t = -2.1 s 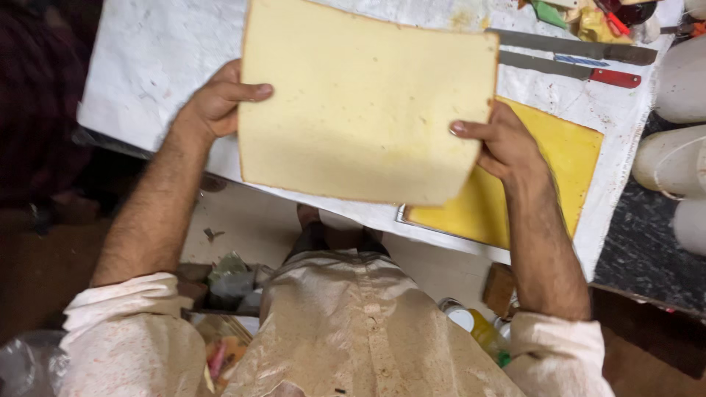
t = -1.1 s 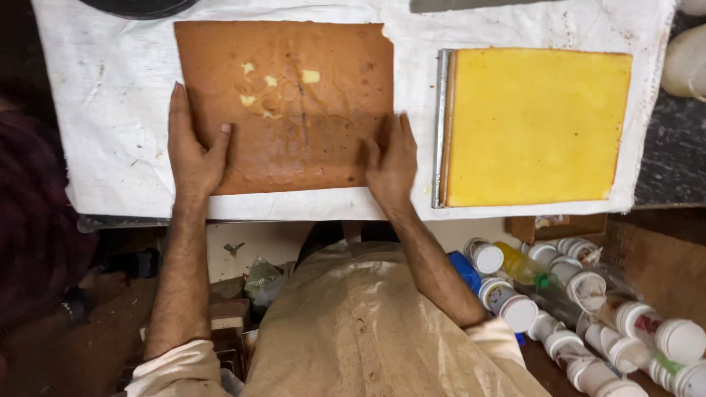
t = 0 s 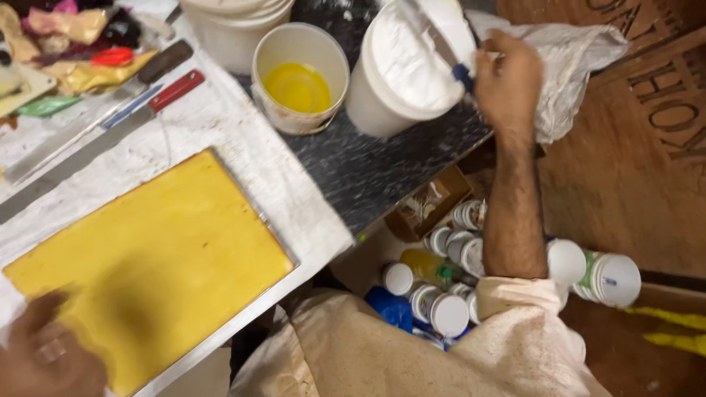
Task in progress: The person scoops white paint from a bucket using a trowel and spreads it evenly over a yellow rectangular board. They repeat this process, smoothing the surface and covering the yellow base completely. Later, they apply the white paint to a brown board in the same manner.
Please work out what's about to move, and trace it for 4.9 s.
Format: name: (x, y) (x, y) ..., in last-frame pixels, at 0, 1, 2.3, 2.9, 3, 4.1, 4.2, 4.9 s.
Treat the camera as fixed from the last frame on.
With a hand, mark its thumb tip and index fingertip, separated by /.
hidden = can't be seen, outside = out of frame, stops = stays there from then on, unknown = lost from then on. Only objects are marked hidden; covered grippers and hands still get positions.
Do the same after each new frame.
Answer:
blue-handled palette knife: (450, 60) (524, 186) (352, 244) (254, 234) (211, 264) (141, 293) (181, 281) (434, 188)
white bucket of cream: (406, 64) (410, 125) (419, 123) stops
right hand: (469, 60)/(480, 38) (536, 190)/(503, 172) (365, 270)/(352, 264) (254, 253)/(255, 243) (221, 276)/(224, 259) (162, 319)/(155, 292) (178, 303)/(183, 280) (412, 213)/(424, 186)

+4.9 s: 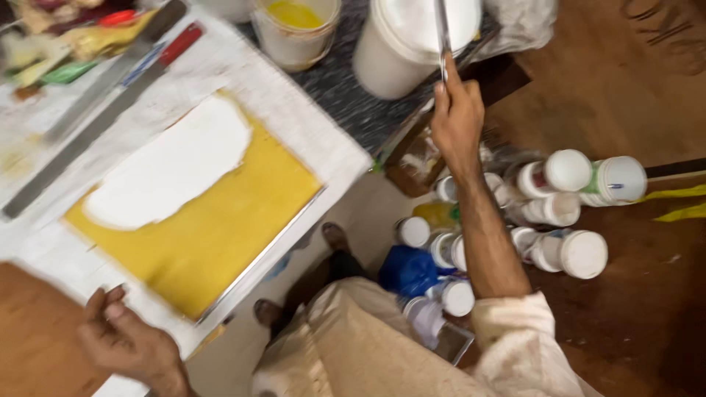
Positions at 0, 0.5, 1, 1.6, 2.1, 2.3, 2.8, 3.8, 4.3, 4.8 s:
blue-handled palette knife: (447, 61) (543, 101) (529, 86) (473, 142) (344, 183) (324, 158) (279, 202) (157, 271) (275, 162) (295, 122)
white bucket of cream: (415, 35) (422, 17) (436, 64) (422, 37) (415, 44) stops
left hand: (130, 296)/(127, 292) outside/(390, 22) (454, 52)/(427, 38) (389, 14)/(382, 35) (263, 268)/(260, 265) (123, 346)/(118, 352) (85, 345)/(23, 370) (80, 352)/(28, 368) (81, 354)/(20, 375) (72, 362)/(14, 387)
right hand: (430, 93)/(437, 62) (560, 136)/(545, 98) (525, 97)/(516, 87) (498, 155)/(486, 157) (365, 201)/(354, 183) (340, 186)/(328, 172) (296, 229)/(271, 212) (184, 290)/(151, 265) (290, 188)/(269, 164) (310, 138)/(292, 122)

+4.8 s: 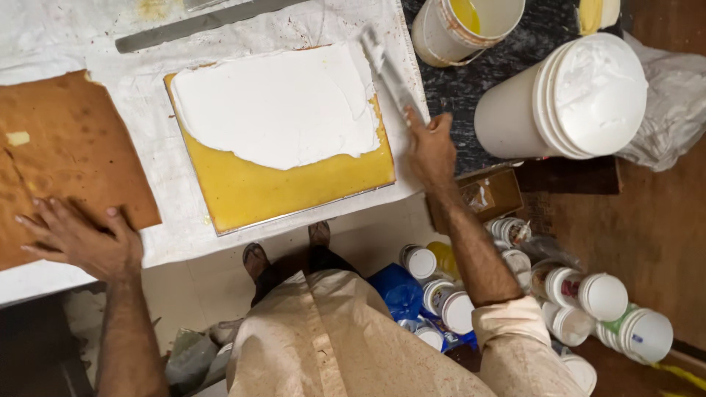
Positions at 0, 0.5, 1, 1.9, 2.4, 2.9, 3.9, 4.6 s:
blue-handled palette knife: (409, 110) (419, 138) (407, 172) (296, 146) (275, 95) (277, 93) (311, 151) (416, 50)
right hand: (413, 133)/(407, 109) (435, 150)/(419, 140) (411, 197)/(408, 171) (311, 180)/(292, 154) (295, 114)/(279, 100) (298, 115)/(278, 99) (309, 172)/(315, 151) (433, 81)/(423, 68)

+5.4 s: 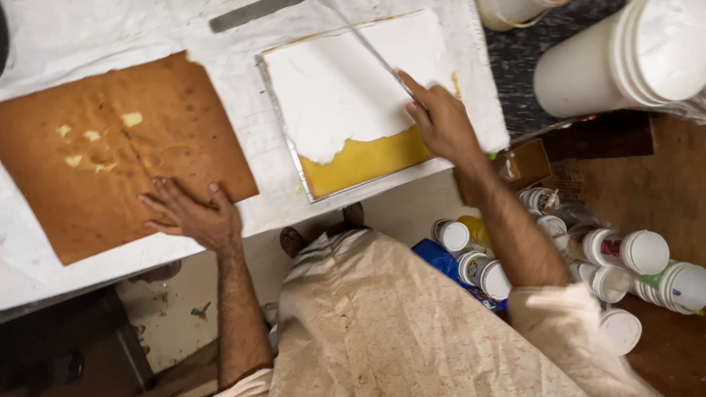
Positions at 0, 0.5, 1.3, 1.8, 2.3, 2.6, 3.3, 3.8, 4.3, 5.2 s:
blue-handled palette knife: (404, 84) (446, 94) (396, 108) (459, 127) (462, 90) (412, 155) (358, 175) (690, 73) (702, 178) outside
white bucket of cream: (625, 57) (625, 57) (625, 57) (625, 57) (625, 57) (625, 57) (625, 57) (625, 57) outside (694, 59)
left hand: (212, 180)/(162, 177) (217, 178)/(165, 175) (215, 177)/(166, 174) (216, 179)/(163, 172) (215, 180)/(163, 175) (213, 181)/(161, 177) (201, 184)/(152, 179) (371, 200)/(349, 174) (634, 51)/(589, 54) (648, 43)/(610, 41)
right hand: (406, 105)/(396, 71) (447, 115)/(449, 96) (406, 139)/(396, 112) (455, 159)/(452, 141) (462, 119)/(460, 100) (421, 175)/(417, 151) (373, 200)/(363, 174) (661, 104)/(684, 76) (702, 209)/(705, 179) outside/(705, 209)

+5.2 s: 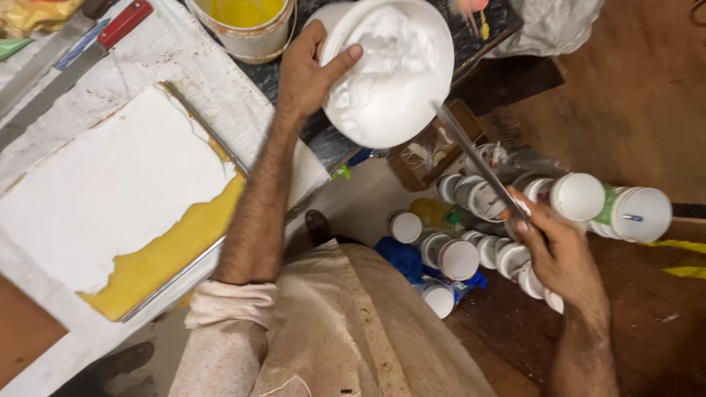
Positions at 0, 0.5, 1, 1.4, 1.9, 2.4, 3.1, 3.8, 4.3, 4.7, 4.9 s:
blue-handled palette knife: (507, 198) (452, 167) (396, 198) (400, 193) (418, 199) (415, 201) (272, 224) (207, 262) (175, 289) (176, 290) (204, 280)
white bucket of cream: (382, 68) (367, 104) (372, 117) (371, 107) (380, 132) (370, 53) (365, 94) stops
left hand: (355, 53)/(327, 58) (352, 112)/(320, 97) (357, 122)/(328, 108) (359, 109)/(330, 106) (384, 152)/(346, 129) (321, 86)/(320, 99) (136, 367)/(127, 364) (124, 347)/(89, 350) (135, 334)/(98, 336) stops
right hand: (511, 227)/(502, 208) (433, 172)/(413, 150) (407, 202)/(392, 194) (409, 228)/(407, 210) (434, 213)/(414, 194) (430, 237)/(413, 228) (284, 247)/(282, 237) (229, 279)/(218, 264) (196, 306)/(193, 290) (208, 310)/(184, 295) (222, 298)/(195, 288)

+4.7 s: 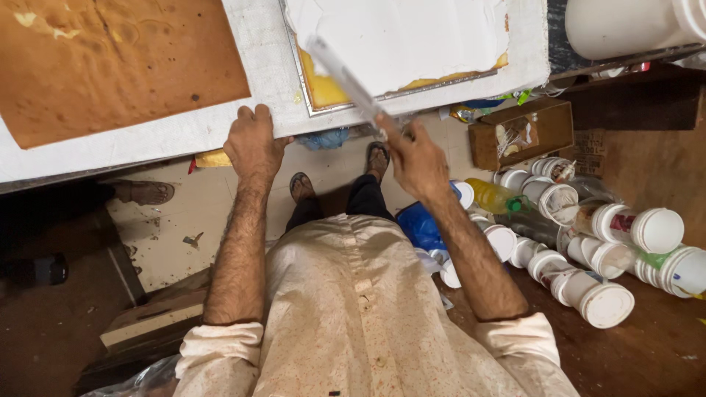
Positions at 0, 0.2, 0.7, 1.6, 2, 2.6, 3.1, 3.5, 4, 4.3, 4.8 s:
blue-handled palette knife: (375, 112) (421, 113) (476, 103) outside (517, 49) (515, 91) (454, 104) (386, 123) (395, 151) outside outside
left hand: (291, 141)/(265, 122) (292, 141)/(265, 121) (292, 142)/(265, 127) (286, 149)/(262, 137) (283, 148)/(259, 142) (289, 141)/(262, 133) (289, 142)/(264, 131) (293, 142)/(265, 126) (290, 146)/(268, 128) (288, 139)/(267, 123) (282, 136)/(268, 122)
right hand: (392, 149)/(384, 121) (420, 142)/(411, 116) (469, 132)/(467, 97) outside (534, 70)/(519, 48) (505, 117)/(517, 90) (449, 135)/(454, 109) (403, 154)/(388, 121) (410, 167)/(390, 143) (451, 17)/outside (339, 15)/outside

